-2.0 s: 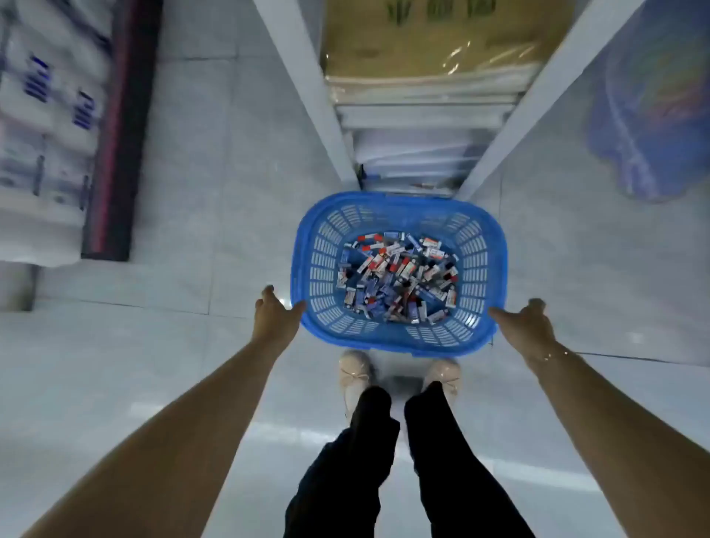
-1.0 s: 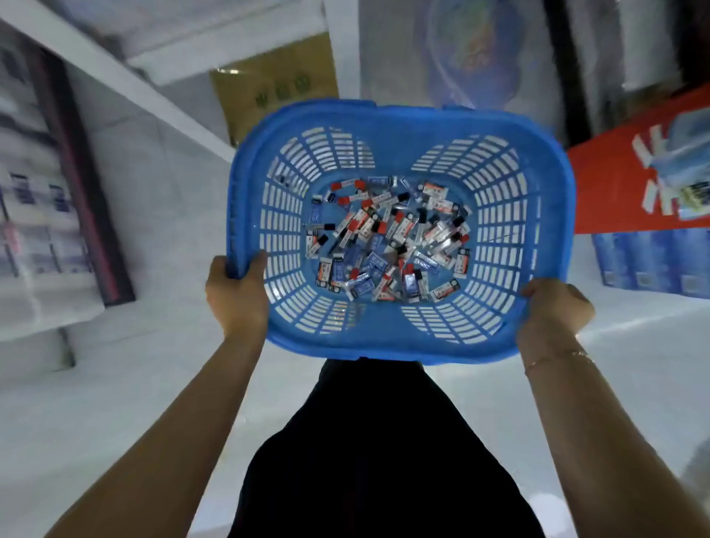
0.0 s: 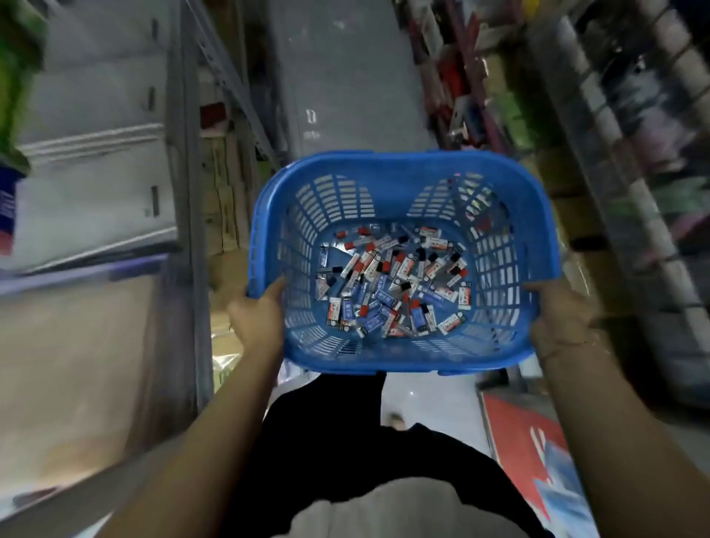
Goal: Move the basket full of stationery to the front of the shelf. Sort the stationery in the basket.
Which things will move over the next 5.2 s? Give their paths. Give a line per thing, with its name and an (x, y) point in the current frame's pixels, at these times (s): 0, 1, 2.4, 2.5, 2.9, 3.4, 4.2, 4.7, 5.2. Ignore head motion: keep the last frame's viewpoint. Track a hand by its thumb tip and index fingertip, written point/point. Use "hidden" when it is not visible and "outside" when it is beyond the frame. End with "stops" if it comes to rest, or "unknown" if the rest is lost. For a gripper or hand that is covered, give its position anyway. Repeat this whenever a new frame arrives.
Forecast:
blue plastic basket: (402, 264) outside outside outside outside outside (365, 131) (362, 150) (362, 148)
left hand: (281, 275)/(270, 277) outside outside outside outside outside (411, 118)/(416, 117) (406, 133)/(411, 133) (381, 153)/(380, 162)
right hand: (521, 286)/(523, 281) outside unknown

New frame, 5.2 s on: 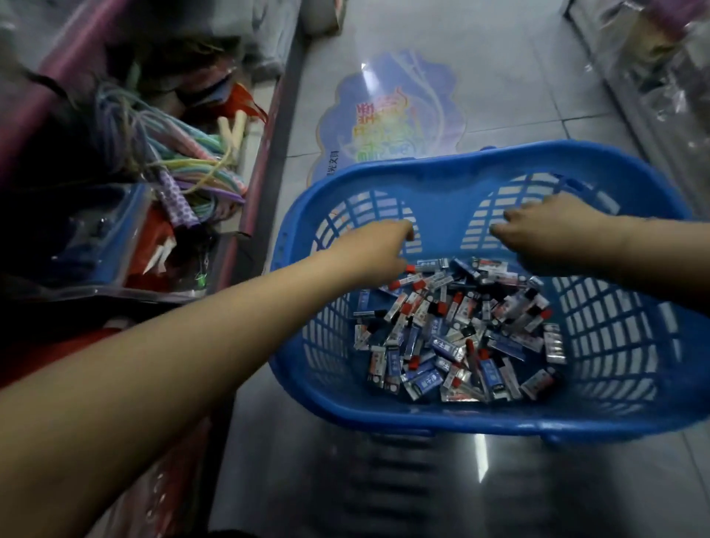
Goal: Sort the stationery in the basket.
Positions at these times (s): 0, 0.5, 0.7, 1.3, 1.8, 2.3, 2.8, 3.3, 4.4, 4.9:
black-capped pencil lead tube: hidden hidden hidden hidden hidden hidden (429, 247) (400, 248) (388, 263) (376, 275)
left hand: (404, 254)/(410, 234) (421, 290)/(426, 252) (424, 287)/(413, 260) (404, 267)/(403, 269) (444, 279)/(430, 274) (443, 286)/(426, 277) (435, 262)/(439, 271) (393, 259)/(394, 265) (380, 272)/(370, 259) (374, 297)/(352, 276)
right hand: (521, 249)/(512, 235) (473, 294)/(462, 276) (469, 296)/(468, 278) (452, 271)/(459, 273) (439, 295)/(444, 290) (472, 282)/(474, 285) (456, 268)/(448, 273) (445, 249)/(445, 256) (457, 287)/(449, 278) (452, 294)/(439, 283)

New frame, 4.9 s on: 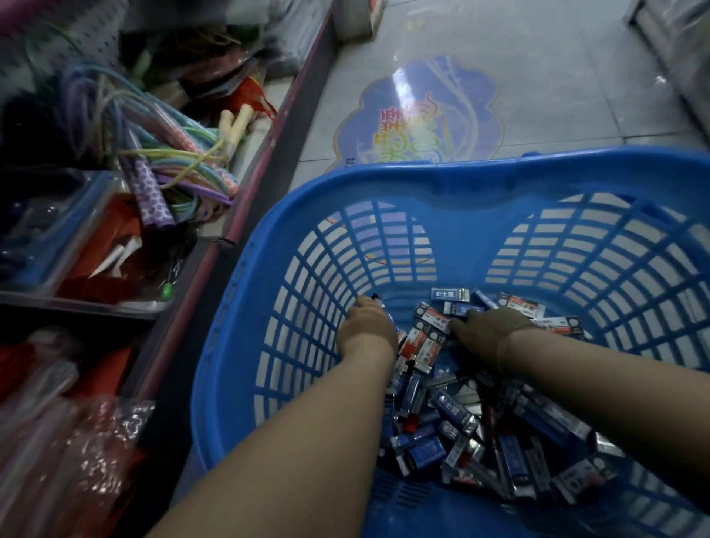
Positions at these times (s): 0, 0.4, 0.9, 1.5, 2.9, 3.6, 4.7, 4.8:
red-capped pencil lead tube: hidden (471, 271) (386, 293) (391, 311) hidden (403, 314) stops
left hand: (373, 330)/(350, 301) (394, 322)/(396, 337) (356, 318)/(352, 316) (368, 335)/(361, 297) (445, 292)/(433, 292) (511, 331)/(525, 321) (468, 334)/(472, 307) (443, 321)/(443, 311)
right hand: (470, 338)/(454, 321) (467, 290)/(477, 308) (368, 315)/(371, 315) (402, 333)/(392, 316) (541, 305)/(547, 290) (571, 307)/(584, 311) (464, 328)/(467, 325) (452, 310)/(454, 310)

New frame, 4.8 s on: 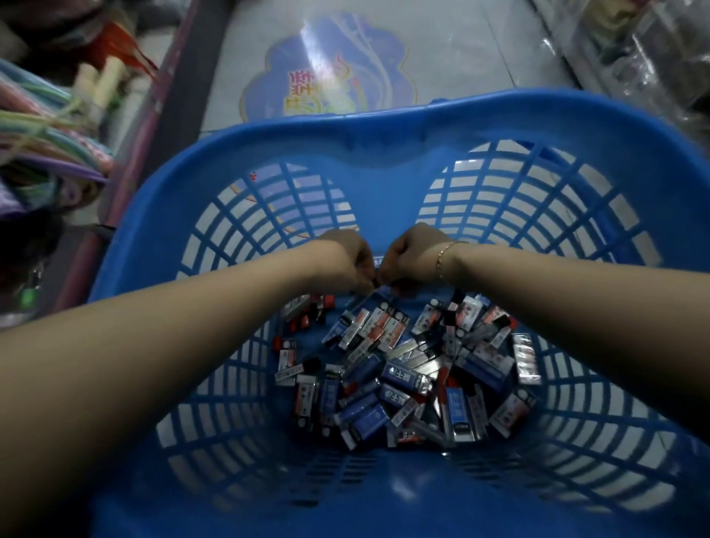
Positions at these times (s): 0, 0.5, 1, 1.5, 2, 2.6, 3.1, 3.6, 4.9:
slim blue eraser: hidden hidden (384, 265) (416, 258) (410, 258) stops
blue wrapped eraser: hidden hidden (384, 289) (419, 274) (412, 274) stops
left hand: (373, 288)/(372, 277) (368, 284)/(377, 258) (376, 272)/(375, 264) (415, 274)/(411, 259) (465, 316)/(456, 304) (473, 327)/(464, 312) (455, 300)/(446, 310) (412, 305)/(404, 311) (371, 231)/(376, 264)
right hand: (381, 275)/(383, 275) (400, 282)/(391, 260) (470, 260)/(465, 248) (490, 263)/(480, 255) (504, 318)/(503, 305) (511, 303)/(504, 302) (496, 313)/(485, 296) (459, 332)/(460, 318) (388, 280)/(384, 293)

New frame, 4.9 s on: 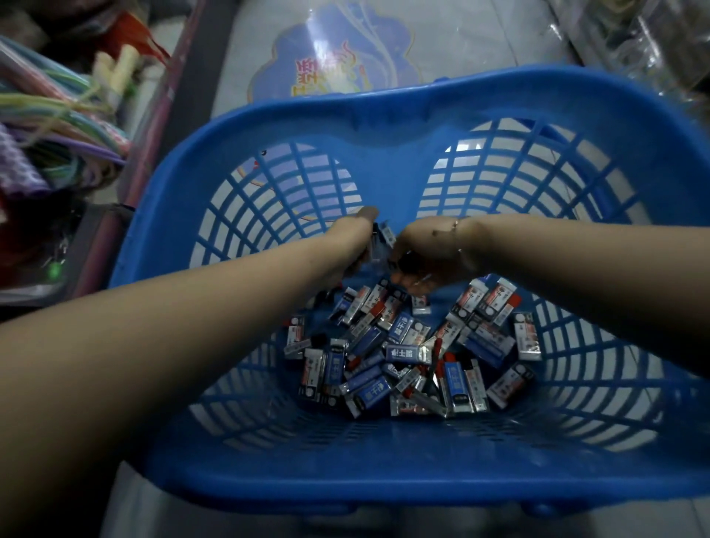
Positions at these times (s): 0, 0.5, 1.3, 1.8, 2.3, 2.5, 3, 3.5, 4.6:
blue wrapped eraser: (344, 304) (344, 304) hidden hidden (343, 311) (400, 270) hidden hidden hidden
left hand: (375, 209)/(380, 240) (315, 259)/(302, 242) (352, 321)/(343, 309) unknown
right hand: (391, 257)/(387, 269) (386, 292)/(358, 271) (368, 305)/(348, 295) (423, 293)/(424, 293) (483, 265)/(477, 253) (408, 260)/(396, 254) (486, 271)/(484, 262) (437, 305)/(402, 283) (431, 258)/(432, 250)

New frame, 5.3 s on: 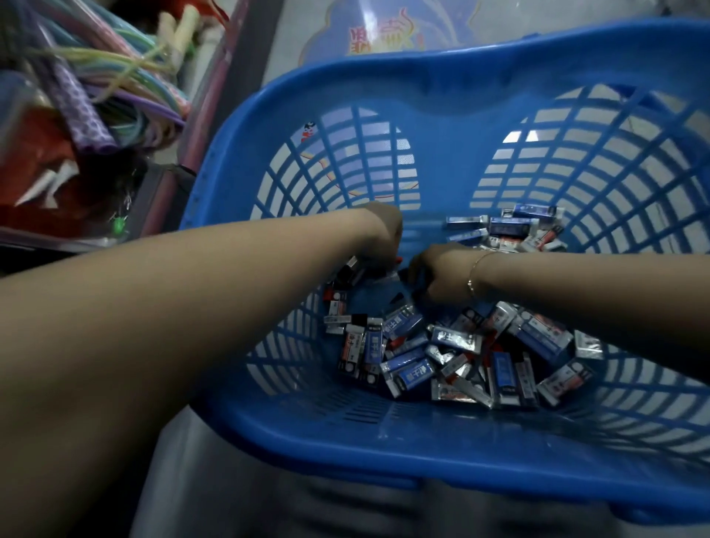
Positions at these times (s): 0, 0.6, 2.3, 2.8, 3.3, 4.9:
black-capped pencil lead tube: (389, 268) (385, 260) (414, 239) stops
left hand: (399, 261)/(387, 256) (357, 324)/(355, 305) (351, 344)/(349, 325) (390, 334)/(366, 329) (374, 350)/(340, 333) (411, 335)/(398, 333)
right hand: (418, 299)/(413, 286) (401, 260)/(392, 250) (403, 344)/(378, 314) (423, 308)/(429, 300) (458, 314)/(435, 296) (498, 310)/(478, 302)

